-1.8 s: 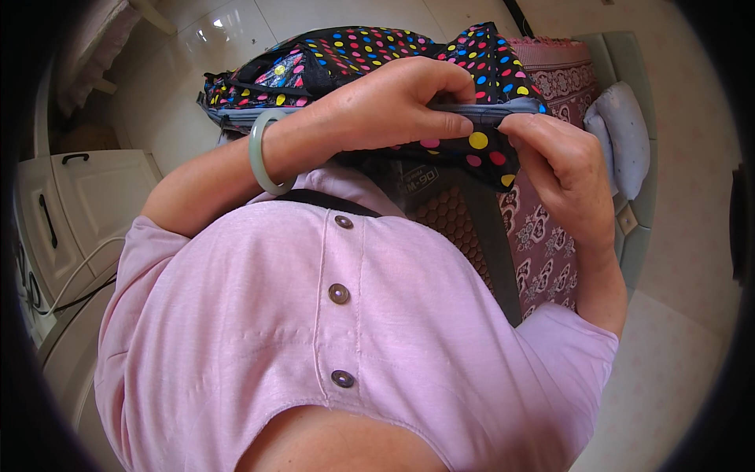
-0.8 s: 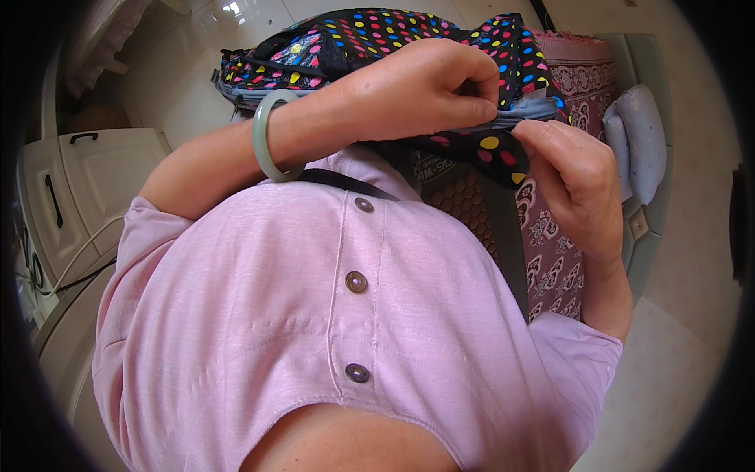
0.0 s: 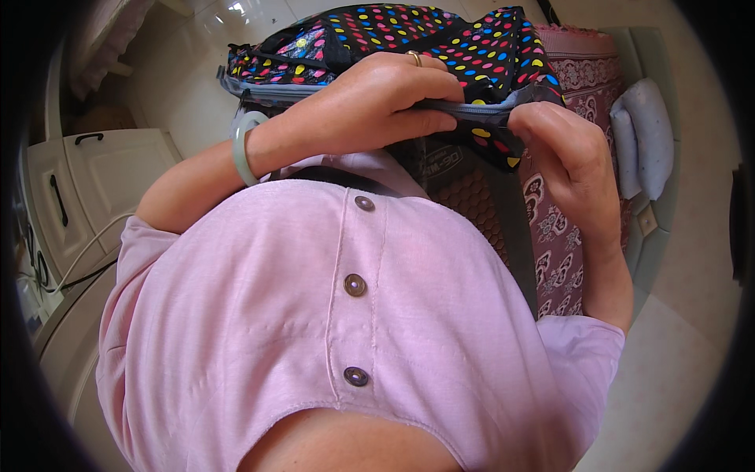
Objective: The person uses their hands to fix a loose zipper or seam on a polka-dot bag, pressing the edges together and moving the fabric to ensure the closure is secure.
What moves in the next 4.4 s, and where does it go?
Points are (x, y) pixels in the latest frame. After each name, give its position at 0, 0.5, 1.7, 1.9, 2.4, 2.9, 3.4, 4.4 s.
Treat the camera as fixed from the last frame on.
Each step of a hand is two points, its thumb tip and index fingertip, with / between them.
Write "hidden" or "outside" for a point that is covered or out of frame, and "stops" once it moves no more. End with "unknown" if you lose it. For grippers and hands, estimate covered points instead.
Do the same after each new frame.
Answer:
black polka-dot bag with grey zipper: (387, 66) (386, 68) (390, 74) (388, 74) (385, 74) (385, 71) (382, 59) (393, 101)
left hand: (447, 124)/(453, 102) (469, 110)/(468, 96) (482, 111)/(486, 94) (481, 113)/(486, 94) (484, 109)/(488, 96) (464, 117)/(472, 100) (450, 94)/(448, 70) (389, 172)/(394, 166)
right hand: (526, 134)/(521, 122) (519, 110)/(515, 100) (533, 115)/(521, 99) (537, 118)/(522, 98) (527, 114)/(514, 99) (529, 116)/(514, 100) (527, 124)/(512, 107) (461, 193)/(452, 182)

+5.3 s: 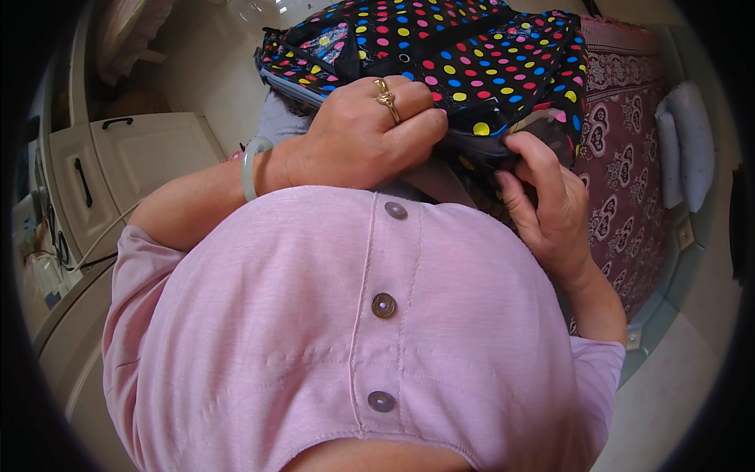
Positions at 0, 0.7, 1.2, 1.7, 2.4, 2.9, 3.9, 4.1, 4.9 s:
black polka-dot bag with grey zipper: (442, 73) (437, 79) (436, 86) (436, 87) (446, 86) (434, 80) (426, 60) (428, 59) (425, 66)
left hand: (418, 128)/(432, 121) (429, 119)/(425, 111) (404, 165)/(406, 157) (460, 110)/(460, 104) (542, 44)/(553, 31) (427, 91)/(419, 71) (467, 101)/(461, 84) (474, 101)/(475, 85) (479, 100)/(474, 92)
right hand: (507, 172)/(512, 130) (495, 198)/(495, 179) (491, 204)/(492, 191) (493, 210)/(494, 192) (507, 185)/(513, 162) (516, 158)/(508, 142) (516, 125)/(515, 116) (519, 125)/(508, 111) (523, 126)/(512, 106)

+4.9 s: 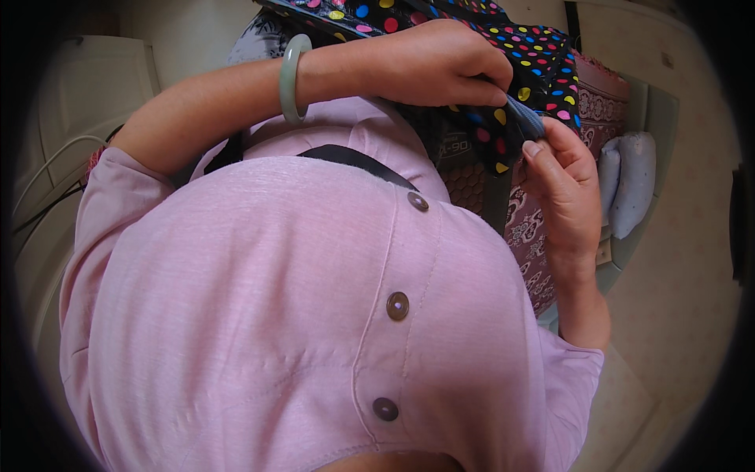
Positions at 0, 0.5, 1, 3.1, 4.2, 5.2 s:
left hand: (496, 106)/(491, 95) (496, 110)/(491, 101) (503, 118)/(491, 106) (510, 112)/(516, 114) (533, 107)/(522, 113) (538, 113)/(527, 115)
right hand: (528, 142)/(519, 120) (522, 138)/(515, 117) (525, 150)/(520, 128) (533, 137)/(523, 118) (506, 436)/(508, 430) (552, 141)/(565, 132)

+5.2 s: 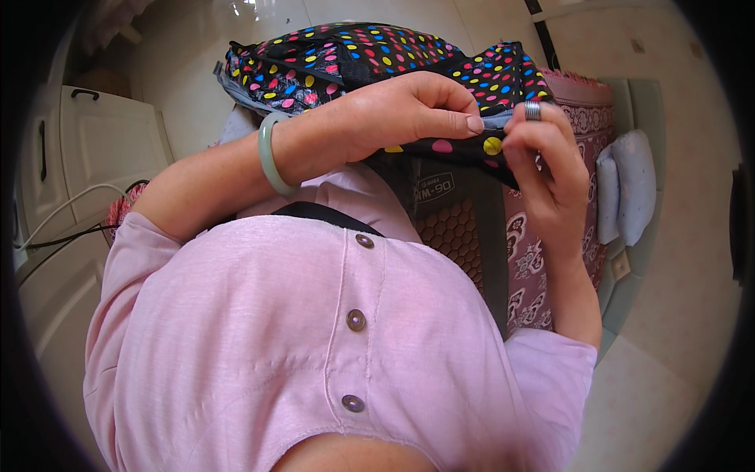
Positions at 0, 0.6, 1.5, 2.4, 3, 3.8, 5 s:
black polka-dot bag with grey zipper: (389, 85) (389, 85) (389, 91) (396, 88) (399, 86) (392, 92) (387, 102)
sewing needle with dark thread: hidden hidden (709, 232) (506, 132) (500, 131) (487, 141) hidden
left hand: (482, 129)/(476, 135) (479, 130)/(475, 136) (473, 132)/(471, 128) (473, 136)/(471, 131) (474, 139)/(472, 135) (461, 148)/(458, 144) (463, 156)/(450, 135)
right hand: (503, 153)/(510, 138) (504, 147)/(496, 130) unknown

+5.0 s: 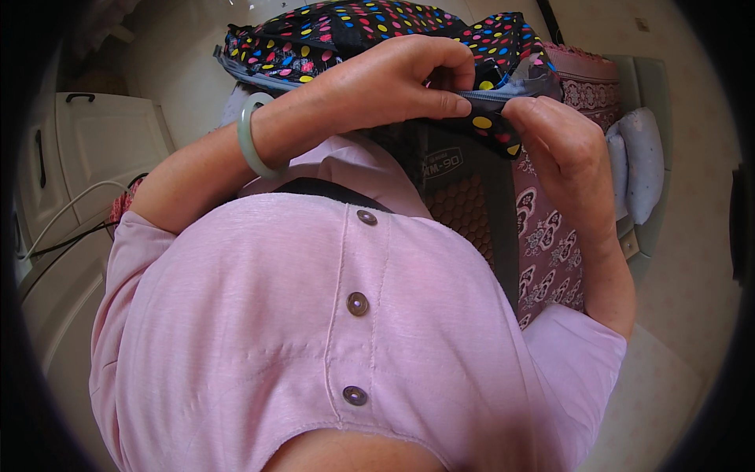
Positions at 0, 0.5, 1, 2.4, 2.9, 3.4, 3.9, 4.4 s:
black polka-dot bag with grey zipper: (389, 61) (386, 67) (385, 64) (382, 66) (380, 64) (380, 58) (381, 60) (372, 48)
left hand: (470, 112)/(455, 93) (461, 114)/(452, 100) (462, 109)/(456, 98) (450, 116)/(462, 103) (454, 106)/(463, 96) (454, 99)/(461, 89) (454, 98)/(463, 88) (469, 87)/(481, 75)
right hand: (523, 126)/(516, 112) (513, 126)/(510, 118) (506, 113)/(498, 104) (499, 113)/(492, 100) (479, 100)/(482, 95) (458, 106)/(478, 81) (475, 106)/(453, 98) (467, 93)/(443, 75)

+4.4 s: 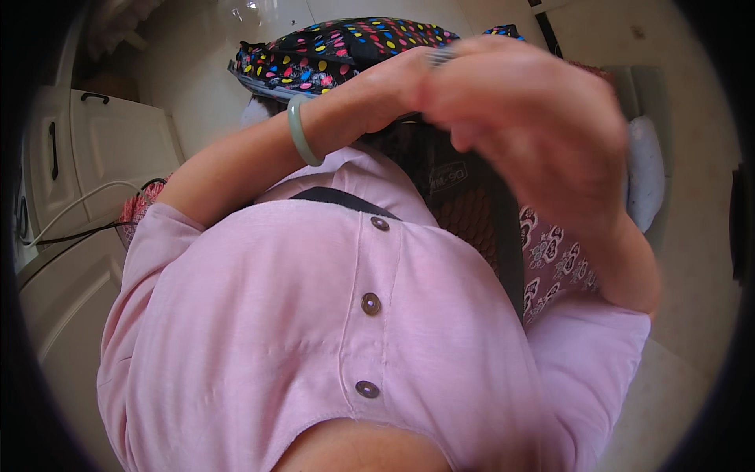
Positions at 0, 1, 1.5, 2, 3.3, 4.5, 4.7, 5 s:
left hand: (471, 102)/(482, 91) (471, 99)/(474, 91) (471, 101)/(475, 92) (468, 108)/(469, 96) (437, 116)/(448, 107) (443, 118)/(452, 108) stops
right hand: (469, 106)/(449, 92) (504, 114)/(501, 97) (498, 118)/(497, 99) (493, 115)/(493, 105) (473, 115)/(469, 109) (493, 119)/(475, 107) (493, 119)/(477, 109) (488, 114)/(476, 107)

